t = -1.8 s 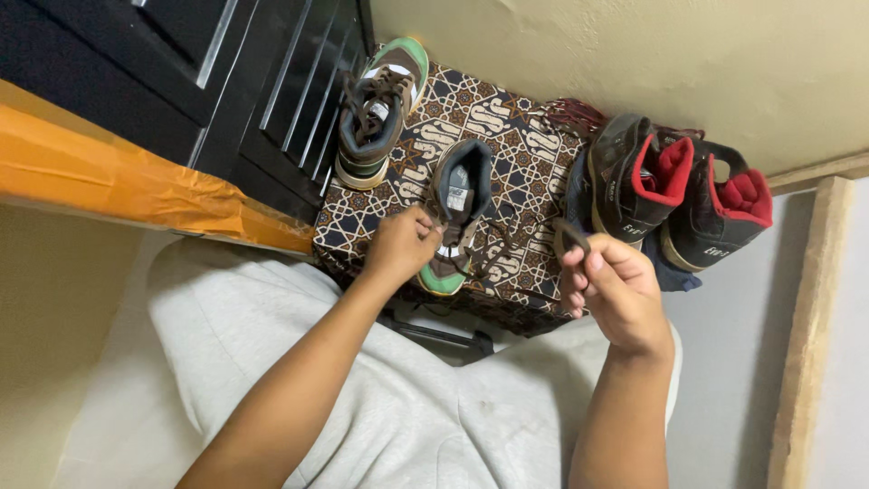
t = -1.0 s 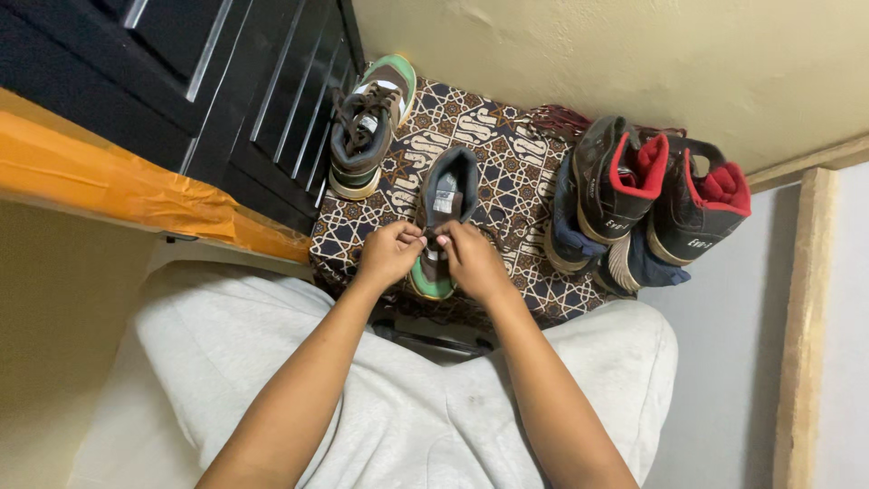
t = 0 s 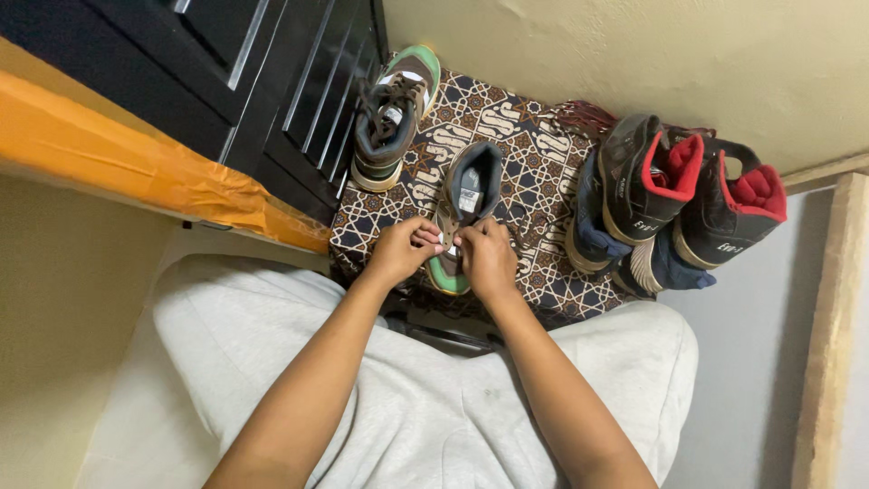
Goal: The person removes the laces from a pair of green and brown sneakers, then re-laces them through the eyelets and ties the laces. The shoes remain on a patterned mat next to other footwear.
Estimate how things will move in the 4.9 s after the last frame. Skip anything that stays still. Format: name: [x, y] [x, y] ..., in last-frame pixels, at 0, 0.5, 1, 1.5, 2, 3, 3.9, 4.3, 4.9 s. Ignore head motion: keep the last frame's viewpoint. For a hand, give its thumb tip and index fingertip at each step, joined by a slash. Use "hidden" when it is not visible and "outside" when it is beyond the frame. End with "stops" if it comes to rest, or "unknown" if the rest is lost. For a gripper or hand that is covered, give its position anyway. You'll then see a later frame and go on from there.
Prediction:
brown shoelace: [451, 243] [448, 244] [449, 245] [447, 249] [447, 249] [444, 249] [429, 236] [429, 250] [400, 256]
left hand: [441, 249]/[437, 235] [440, 248]/[436, 237] [443, 248]/[438, 237] [440, 254]/[435, 245] [443, 253]/[437, 244] [440, 251]/[437, 242] [391, 206]/[387, 206] [409, 260]/[395, 236] [284, 230]/[282, 251]
right hand: [459, 241]/[458, 237] [456, 246]/[454, 238] [455, 244]/[456, 240] [456, 249]/[454, 243] [457, 243]/[455, 239] [456, 251]/[453, 210] [449, 279]/[468, 217] stops

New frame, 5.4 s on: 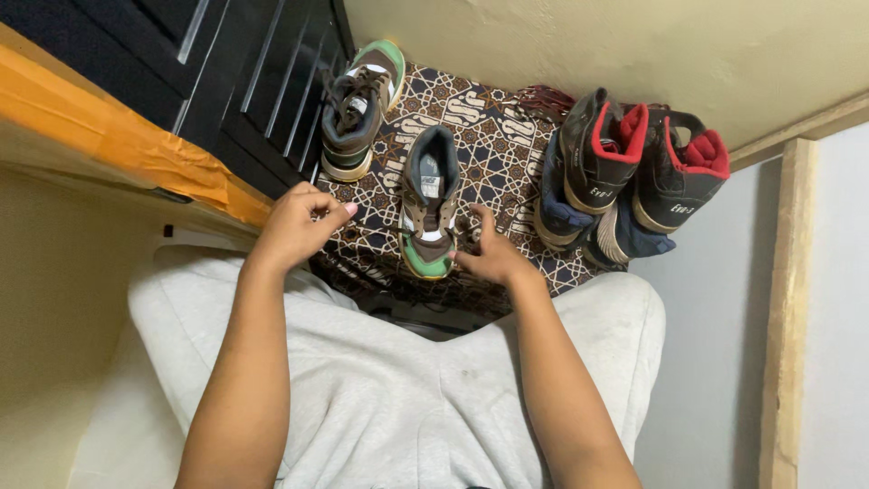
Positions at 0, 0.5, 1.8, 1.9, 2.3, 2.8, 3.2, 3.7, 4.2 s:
brown shoelace: [394, 228] [434, 229] [433, 243] [439, 239] [440, 232] [454, 225] [451, 229] [445, 233] [436, 214]
left hand: [354, 207]/[340, 214] [300, 180]/[309, 162] [418, 246]/[403, 249] [421, 234]/[411, 240] [421, 202]/[436, 210] [445, 229]/[443, 253] [446, 239]/[441, 236] [442, 229]/[447, 220] [397, 190]/[399, 189]
right hand: [451, 260]/[472, 208] [508, 222]/[498, 204] [483, 239]/[491, 236] [486, 237]/[491, 236] [458, 218]/[451, 214] [471, 205]/[465, 203] [458, 216]/[450, 208] [441, 235]/[436, 235] [476, 219]/[461, 223]

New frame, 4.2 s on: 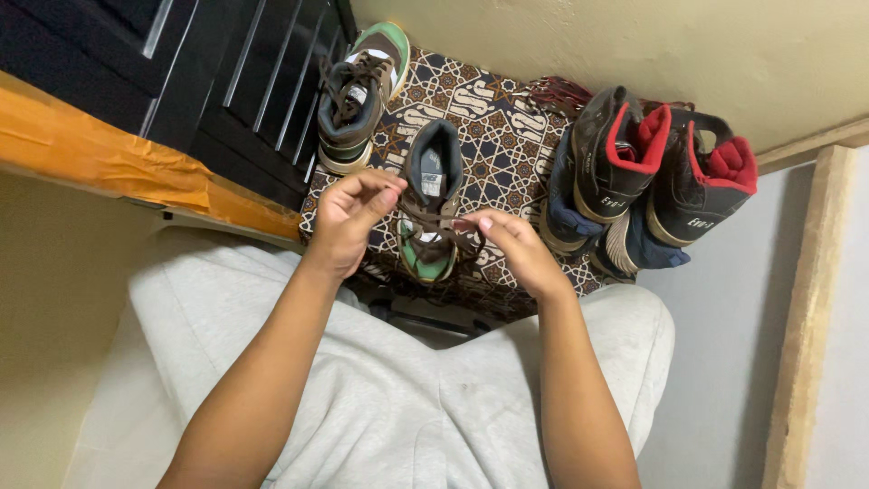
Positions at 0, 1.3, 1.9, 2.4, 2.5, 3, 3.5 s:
brown shoelace: [434, 219] [422, 268] [481, 355] [477, 378] [494, 374] [435, 281] [440, 251]
left hand: [393, 193]/[396, 191] [431, 243]/[416, 201] [427, 242]/[417, 205] [426, 239]/[425, 213] [426, 237]/[427, 218] [418, 234]/[422, 223] [413, 223]/[411, 219]
right hand: [478, 226]/[463, 228] [504, 249]/[516, 234] outside outside outside [458, 230]/[463, 235] [436, 244]/[469, 225]

